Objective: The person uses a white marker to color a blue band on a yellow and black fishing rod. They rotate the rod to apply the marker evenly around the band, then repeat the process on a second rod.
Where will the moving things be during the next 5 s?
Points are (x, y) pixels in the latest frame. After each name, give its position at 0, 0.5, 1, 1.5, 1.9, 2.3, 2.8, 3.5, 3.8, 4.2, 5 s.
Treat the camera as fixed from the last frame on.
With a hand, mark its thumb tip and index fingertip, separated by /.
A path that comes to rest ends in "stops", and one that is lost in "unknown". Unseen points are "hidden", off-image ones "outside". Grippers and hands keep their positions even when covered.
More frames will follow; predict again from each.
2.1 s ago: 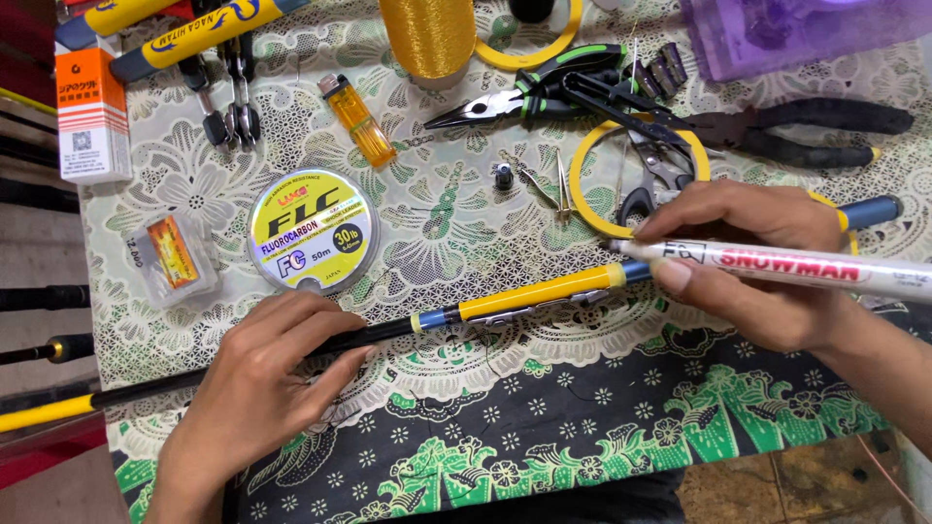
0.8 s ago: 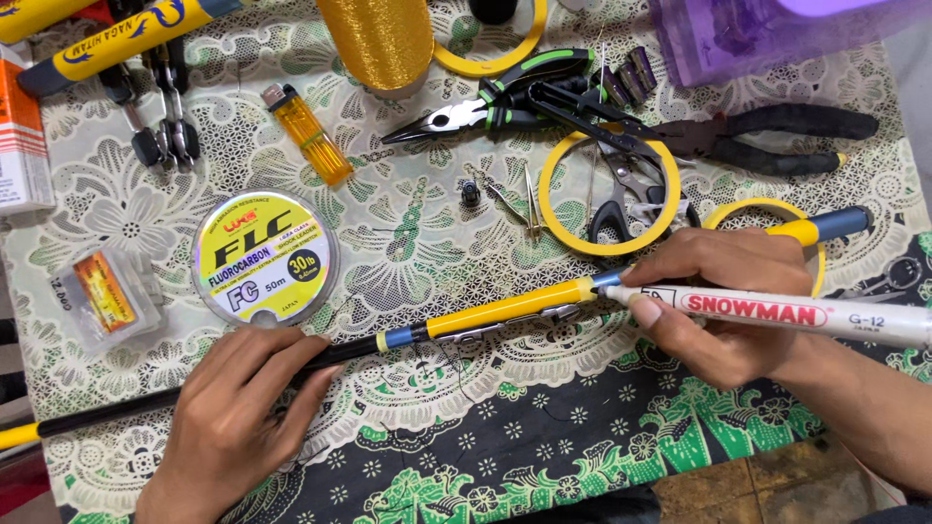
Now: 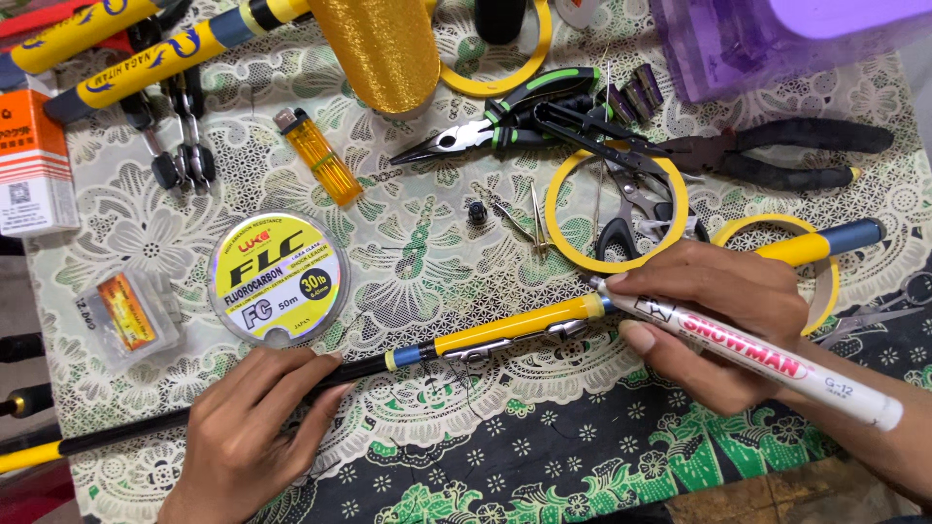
white Snowman marker: (750, 354) (772, 344) (785, 320) (769, 339) (765, 339) (765, 342) (770, 345) stops
right hand: (628, 325)/(614, 286) (634, 320)/(620, 290) (642, 313)/(633, 299) (635, 315)/(624, 306) (631, 315)/(620, 306) (629, 318)/(619, 311) (634, 318)/(623, 314) (641, 317)/(629, 315) (643, 315)/(632, 315) (645, 314)/(636, 317) (638, 316)/(625, 310)

